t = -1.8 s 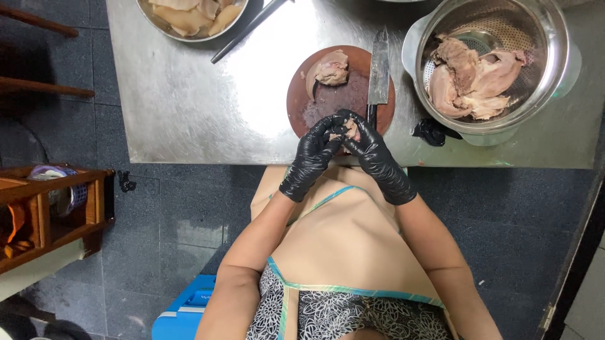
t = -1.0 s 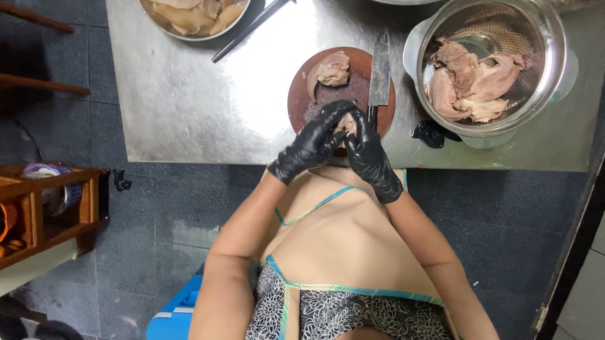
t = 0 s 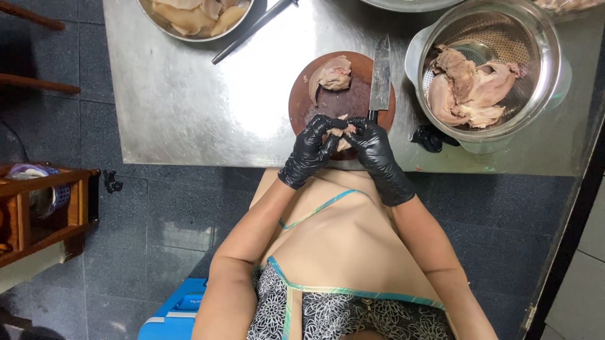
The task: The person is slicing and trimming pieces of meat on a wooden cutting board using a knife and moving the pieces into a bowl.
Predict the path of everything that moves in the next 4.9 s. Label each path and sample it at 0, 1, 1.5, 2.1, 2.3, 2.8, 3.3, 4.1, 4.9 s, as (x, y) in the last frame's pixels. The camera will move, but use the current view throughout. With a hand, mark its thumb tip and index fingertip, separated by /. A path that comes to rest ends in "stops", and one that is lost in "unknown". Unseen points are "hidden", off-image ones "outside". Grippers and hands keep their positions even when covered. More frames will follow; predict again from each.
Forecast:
black-handled kitchen knife: (379, 93) (379, 93) (379, 93) (379, 93) (379, 93) (379, 93) (379, 93) (378, 89) (304, 110)
small ragged piece of cooked meat: (342, 134) (347, 123) (341, 126) (340, 135) (332, 126) (327, 113) (322, 109) (327, 118) (305, 105)
left hand: (336, 132)/(341, 125) (341, 137)/(338, 130) (343, 130)/(339, 133) (335, 126)/(335, 134) (334, 133)/(329, 138) (324, 106)/(325, 105) (309, 101)/(315, 86) (332, 125)/(322, 105) (308, 126)/(303, 121)
right hand: (343, 131)/(345, 119) (347, 136)/(350, 132) (344, 136)/(344, 139) (337, 132)/(335, 121) (328, 125)/(330, 119) (344, 123)/(346, 94) (532, 123)/(538, 121) (367, 112)/(384, 102) (324, 143)/(326, 135)

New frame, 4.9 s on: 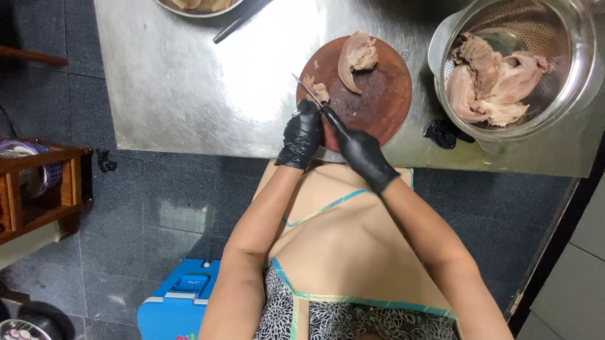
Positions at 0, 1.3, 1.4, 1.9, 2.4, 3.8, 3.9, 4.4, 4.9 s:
black-handled kitchen knife: (317, 101) (341, 127) (341, 126) (324, 101) (403, 122) (350, 109) (349, 108) (346, 108) (337, 97)
small ragged piece of cooked meat: (315, 93) (345, 93) (345, 93) (345, 93) (343, 94) (342, 92) (341, 92) (343, 92) (344, 95)
left hand: (317, 115)/(311, 109) (329, 115)/(320, 113) (330, 116)/(320, 114) (321, 115)/(317, 112) (336, 114)/(337, 94) (325, 92)/(318, 92) (323, 88)/(321, 90) (327, 85)/(322, 85) (324, 90)/(322, 88)
right hand: (334, 136)/(337, 127) (362, 164)/(355, 142) (363, 164)/(354, 141) (338, 134)/(344, 138) (398, 154)/(402, 143) (364, 146)/(361, 122) (363, 145)/(361, 122) (360, 152)/(356, 124) (347, 132)/(346, 113)

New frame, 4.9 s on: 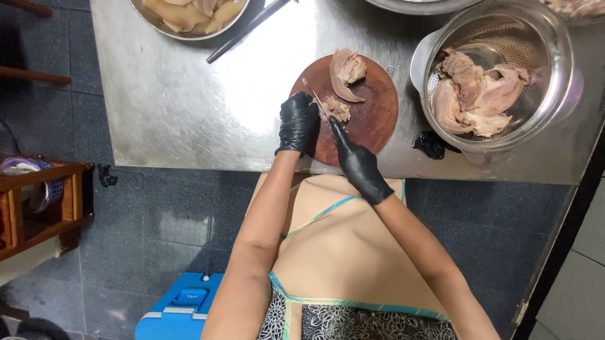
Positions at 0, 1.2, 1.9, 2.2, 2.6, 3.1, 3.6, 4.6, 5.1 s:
black-handled kitchen knife: (325, 112) (397, 135) (344, 139) (344, 141) (347, 138) (346, 144) (328, 120) (319, 128) (407, 147)
small ragged piece of cooked meat: (335, 110) (340, 110) (323, 132) (326, 135) (331, 129) (332, 126) (328, 127) (316, 114) (358, 133)
left hand: (316, 105)/(313, 102) outside (317, 130)/(311, 124) (328, 138)/(318, 124) (328, 129)/(322, 130) (332, 132)/(327, 127) (322, 132)/(319, 129) (320, 138)/(317, 133) (354, 135)/(356, 123)
right hand: (337, 145)/(336, 127) (396, 164)/(404, 143) (359, 170)/(355, 153) (360, 174)/(355, 154) (358, 175)/(356, 156) (361, 179)/(358, 155) (344, 151)/(341, 137) (343, 159)/(336, 139) (406, 171)/(402, 167)

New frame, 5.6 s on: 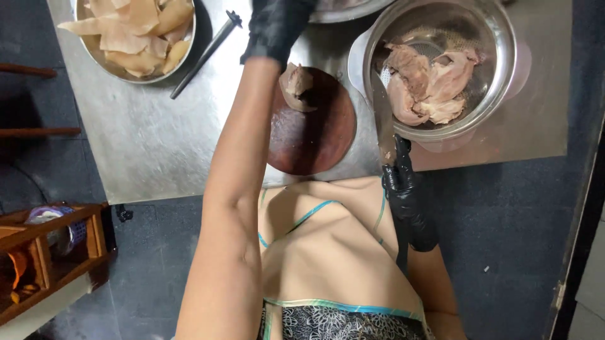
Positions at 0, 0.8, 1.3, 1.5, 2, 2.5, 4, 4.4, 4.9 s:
black-handled kitchen knife: (385, 132) (308, 139) (300, 118) (309, 127) (339, 120) (316, 114) (303, 114) (294, 102) (341, 116)
curved chunk of cooked meat: (296, 84) (299, 115) (301, 112) (301, 114) (306, 109) (306, 105) (299, 97) (297, 97) (303, 86)
left hand: outside (300, 126)/(282, 106) (299, 125)/(283, 106) (303, 135)/(284, 114) (310, 109)/(306, 97) (306, 111)/(300, 107) (295, 103)/(292, 103) (292, 106)/(286, 103) (309, 97)/(297, 81)
right hand: (384, 170)/(396, 145) (329, 174)/(321, 157) (314, 147)/(310, 127) (325, 159)/(320, 136) (346, 156)/(347, 137) (335, 146)/(332, 132) (322, 148)/(314, 124) (306, 131)/(299, 105) (344, 150)/(348, 130)

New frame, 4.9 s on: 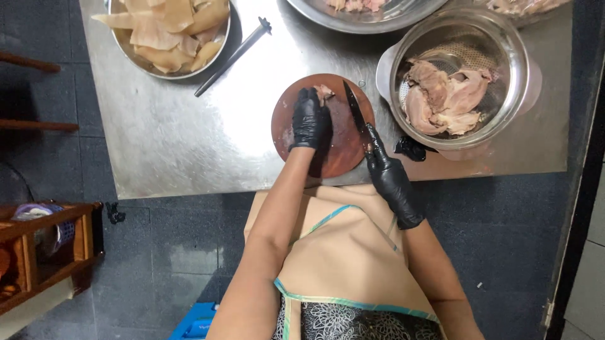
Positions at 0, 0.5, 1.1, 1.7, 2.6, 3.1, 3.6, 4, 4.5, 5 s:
black-handled kitchen knife: (360, 123) (331, 123) (309, 95) (360, 122) (355, 123) (355, 132) (340, 113) (358, 126) (330, 155) (315, 112)
curved chunk of cooked meat: (322, 93) (314, 100) (314, 95) (325, 91) hidden hidden (305, 153) (305, 153) (315, 134) (318, 135)
left hand: (326, 105)/(315, 89) (313, 103)/(303, 96) (315, 110)/(305, 100) (330, 97)/(315, 79) (333, 103)/(329, 104) (330, 112)/(327, 109) (324, 62)/(330, 66) (303, 109)/(294, 98) (312, 134)/(306, 124) (318, 141)/(308, 121)
right hand: (362, 155)/(365, 136) (345, 157)/(342, 136) (320, 131)/(320, 110) (361, 144)/(367, 127) (359, 151)/(362, 130) (357, 158)/(360, 144) (343, 134)/(348, 113) (362, 150)/(361, 133) (343, 183)/(343, 172) (330, 146)/(322, 124)

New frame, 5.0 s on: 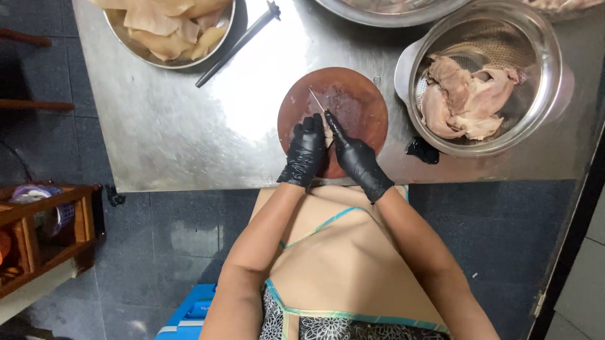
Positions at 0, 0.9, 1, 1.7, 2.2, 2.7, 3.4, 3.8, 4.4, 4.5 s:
black-handled kitchen knife: (323, 110) (317, 119) (324, 125) (331, 145) (329, 139) (324, 147) (325, 137) (334, 152) (323, 146) (328, 148)
curved chunk of cooked meat: (326, 134) (325, 134) (319, 131) (320, 133) (311, 129) (312, 131) (314, 135) (318, 135) (310, 139) (310, 137)
left hand: (325, 139)/(316, 118) (320, 138)/(315, 121) (316, 136)/(307, 117) (318, 140)/(312, 121) (310, 138)/(300, 124) (309, 140)/(305, 126) (315, 139)/(304, 125) (316, 143)/(309, 131) (310, 147)/(305, 138) (309, 146)/(305, 139)
right hand: (338, 146)/(331, 123) (332, 152)/(328, 130) (341, 161)/(335, 137) (344, 180)/(340, 158) (344, 173)/(341, 147) (340, 182)/(336, 158) (337, 162)/(334, 140) (345, 186)/(343, 167) (341, 176)/(337, 155) (345, 185)/(342, 163)

